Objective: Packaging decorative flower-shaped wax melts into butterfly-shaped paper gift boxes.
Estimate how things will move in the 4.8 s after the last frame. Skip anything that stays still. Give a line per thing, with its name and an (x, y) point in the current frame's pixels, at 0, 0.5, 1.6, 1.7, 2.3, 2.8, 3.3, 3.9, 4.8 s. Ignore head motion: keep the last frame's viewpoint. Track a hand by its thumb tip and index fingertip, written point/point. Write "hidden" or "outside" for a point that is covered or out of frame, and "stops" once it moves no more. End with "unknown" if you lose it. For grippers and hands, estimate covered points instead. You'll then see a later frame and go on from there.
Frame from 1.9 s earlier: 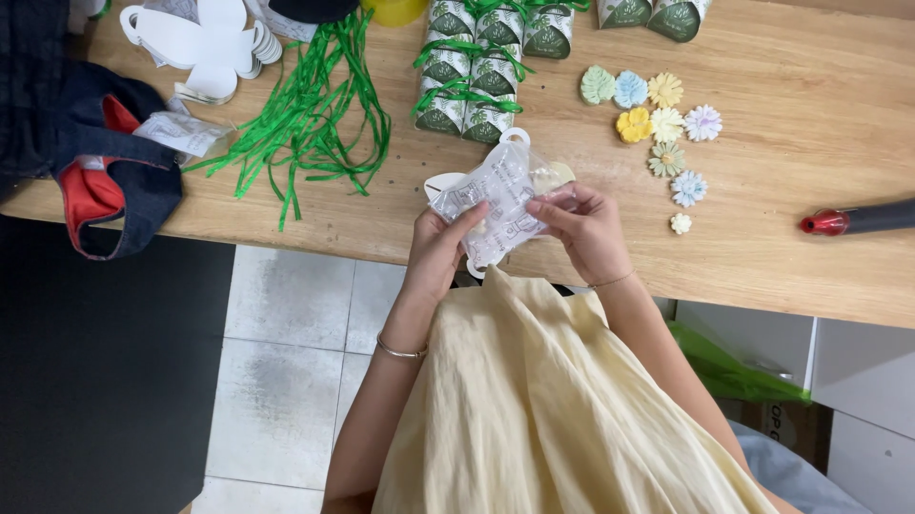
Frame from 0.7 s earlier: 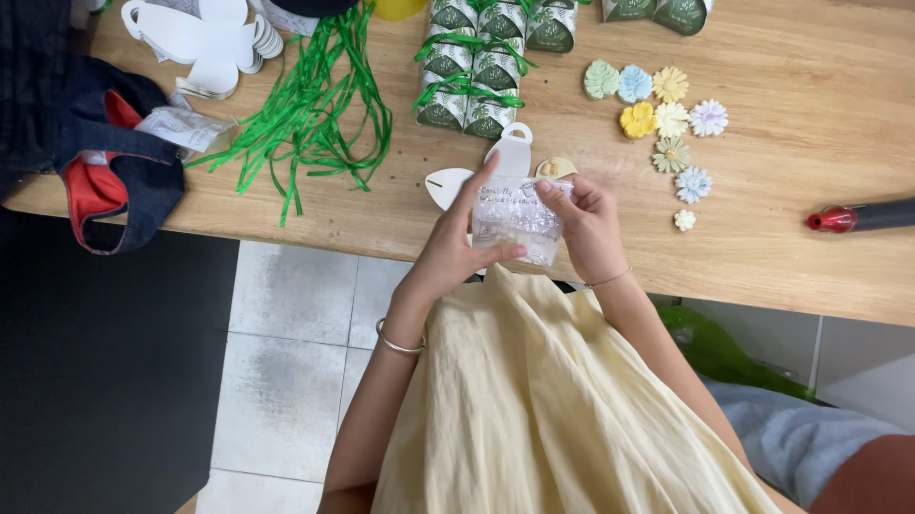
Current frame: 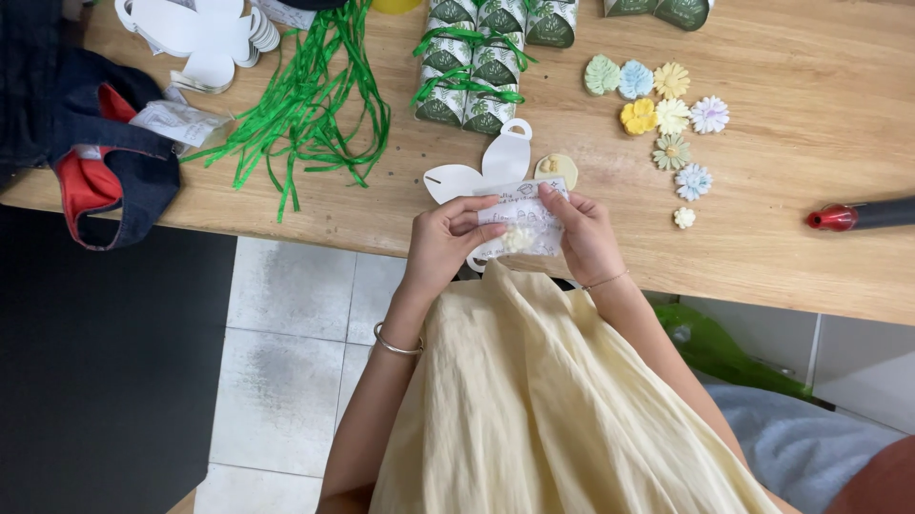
printed clear sachet with cream wax flower: (516, 221) (512, 213) (498, 216) (494, 212) (498, 207) (496, 208) (496, 198) hidden hidden
green and white butterfly paper gift box: (495, 190) (495, 190) (495, 190) (495, 190) (487, 207) stops
left hand: (500, 228)/(498, 200) (495, 220)/(485, 209) (490, 214)/(480, 205) (485, 213)/(477, 208) (455, 261)/(480, 233) (472, 246)/(491, 230) (496, 229)/(492, 207) (499, 221)/(481, 207) (464, 207)/(459, 189)
right hand: (548, 190)/(533, 195) (563, 179)/(573, 179) (513, 216)/(516, 195) (513, 213)/(518, 196) (499, 206)/(509, 186) (513, 191)/(536, 163) (506, 196)/(507, 188) (507, 213)/(498, 200) (515, 215)/(498, 202)

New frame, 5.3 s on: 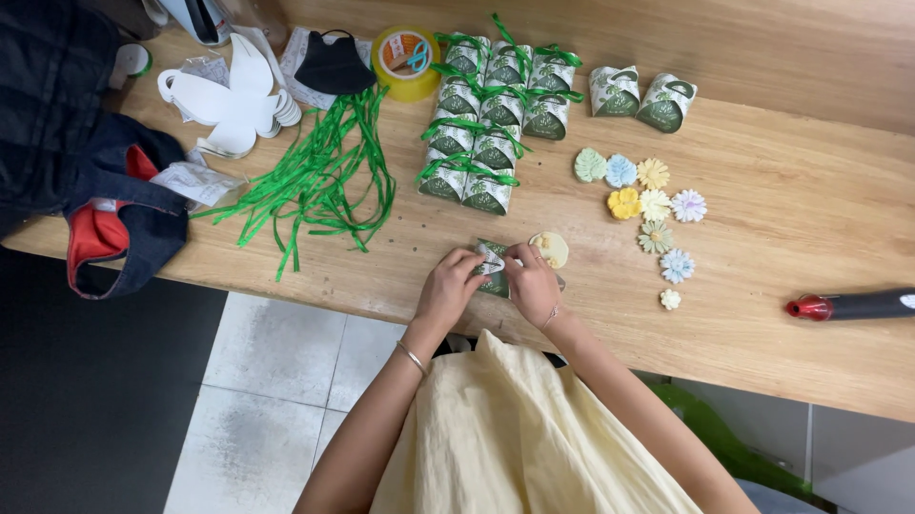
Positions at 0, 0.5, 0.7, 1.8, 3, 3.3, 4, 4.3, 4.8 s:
left hand: (487, 278)/(483, 257) (495, 279)/(490, 258) (493, 269)/(491, 261) (492, 266)/(489, 259) (488, 269)/(484, 251) (486, 268)/(483, 249) (479, 264)/(479, 257) stops
right hand: (510, 275)/(503, 266) (507, 276)/(502, 268) (506, 276)/(501, 267) (541, 294)/(559, 266) (495, 271)/(496, 256) (496, 271)/(499, 256) (487, 266)/(489, 258) (489, 270)/(489, 262) (495, 271)/(496, 265)

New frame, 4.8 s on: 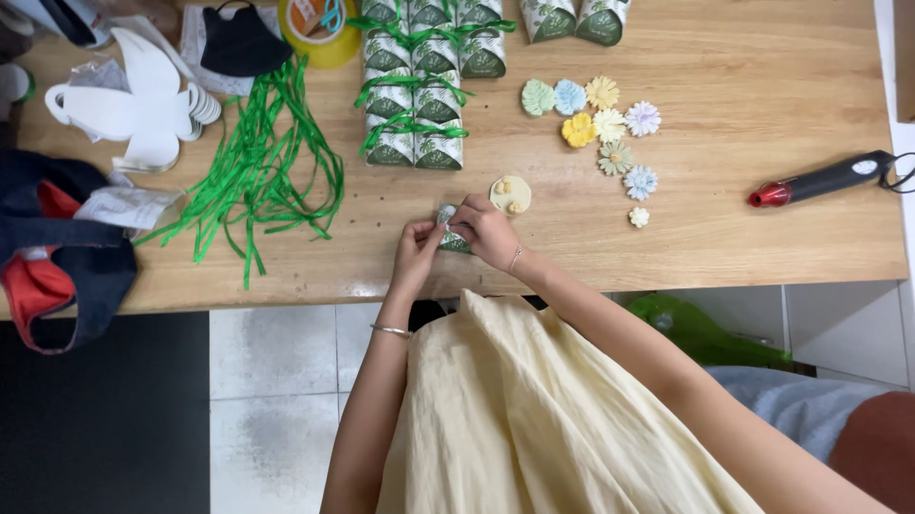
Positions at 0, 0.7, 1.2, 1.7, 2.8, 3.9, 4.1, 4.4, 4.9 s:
green and white butterfly paper gift box: (453, 230) (656, 44) (631, 18) (626, 27) stops
white butterfly paper box template: (143, 110) (143, 110) (143, 110) (143, 110) (154, 125) (420, 242) (445, 258) (446, 242) (453, 237)
left hand: (441, 227)/(433, 225) (458, 254)/(450, 238) (457, 251)/(449, 236) (449, 257)/(438, 239) (147, 183)/(154, 182) (425, 313)/(430, 308) (439, 316)/(442, 314) (433, 306)/(435, 295) (255, 157)/(240, 139)
right hand: (456, 228)/(455, 222) (673, 33)/(668, 22) (662, 8)/outside (534, 140)/(538, 108) (432, 262)/(422, 263) (433, 272)/(416, 269) (451, 298)/(430, 279) (456, 287)/(433, 266) (458, 261)/(440, 249)

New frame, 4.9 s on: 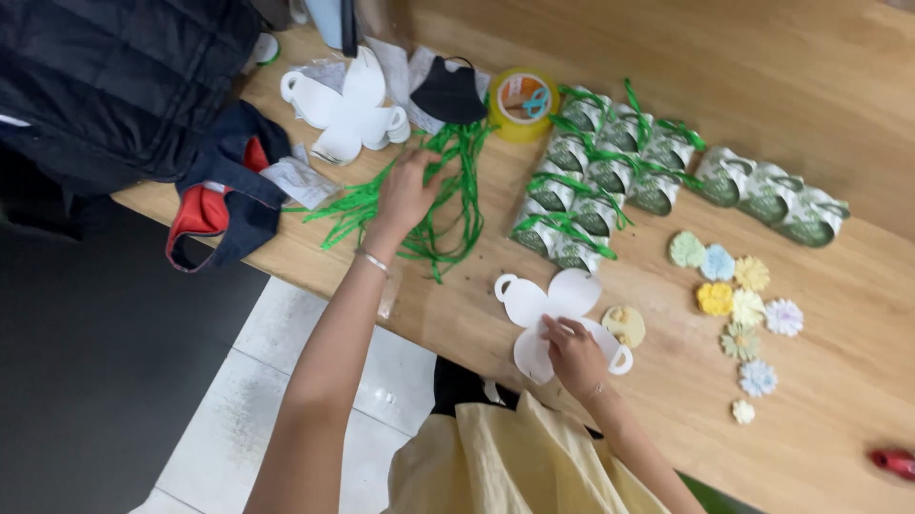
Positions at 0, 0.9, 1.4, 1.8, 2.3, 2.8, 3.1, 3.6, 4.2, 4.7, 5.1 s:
printed clear plastic sachet: hidden (479, 170) (568, 345) (567, 382) (557, 379) (564, 391) (582, 369) (589, 362) (603, 363) (573, 346) (573, 349)
left hand: (440, 178)/(438, 159) (469, 176)/(438, 143) (572, 375)/(588, 298) (560, 403)/(593, 319) (578, 344)/(573, 323) (581, 341)/(582, 344) (606, 355)/(606, 347) (589, 393)/(591, 328) (580, 418)/(600, 324) (567, 386)/(567, 301) (563, 387)/(567, 305)
right hand: (553, 347)/(541, 328) (554, 325)/(545, 309) (560, 359)/(575, 326) (586, 358)/(576, 345) (585, 361)/(593, 344) (563, 383)/(579, 356) (559, 388)/(569, 364) (563, 416)/(564, 403) (664, 375)/(651, 366) (659, 267)/(698, 240) (669, 263)/(715, 242)

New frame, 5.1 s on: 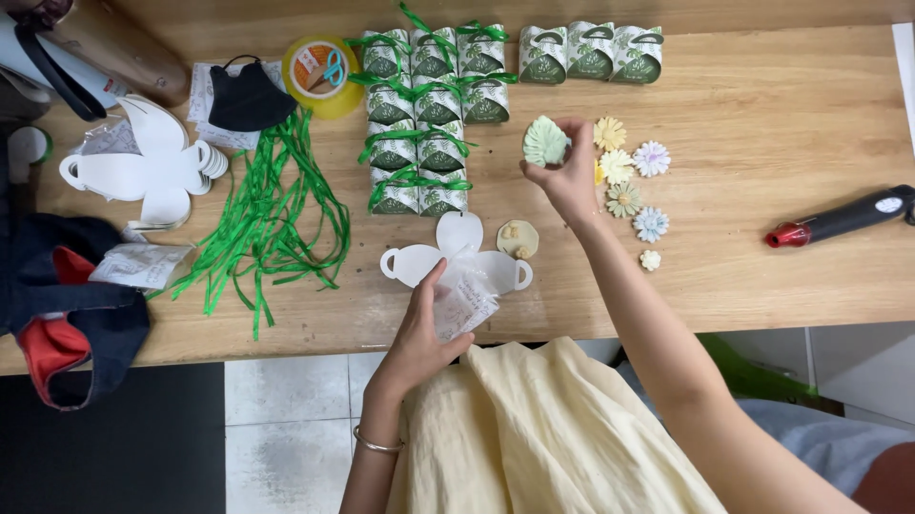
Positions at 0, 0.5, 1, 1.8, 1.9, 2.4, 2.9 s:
printed clear plastic sachet: (463, 298) (451, 304) (447, 304) (444, 303) (444, 303) (427, 299) (421, 287)
pale green leaf-shaped wax melt: (545, 143) (521, 181) (544, 188) (502, 214) (499, 209) (514, 195) (519, 242)
left hand: (470, 337)/(439, 260) (459, 340)/(421, 263) (456, 344)/(418, 267) (453, 342)/(415, 267) (453, 343)/(417, 267) (436, 340)/(398, 266) (432, 334)/(387, 255)
right hand: (523, 167)/(552, 128) (517, 207)/(528, 143) (582, 188)/(555, 151) (540, 187)/(504, 177) (538, 198)/(509, 166) (547, 192)/(508, 161) (542, 216)/(511, 216)

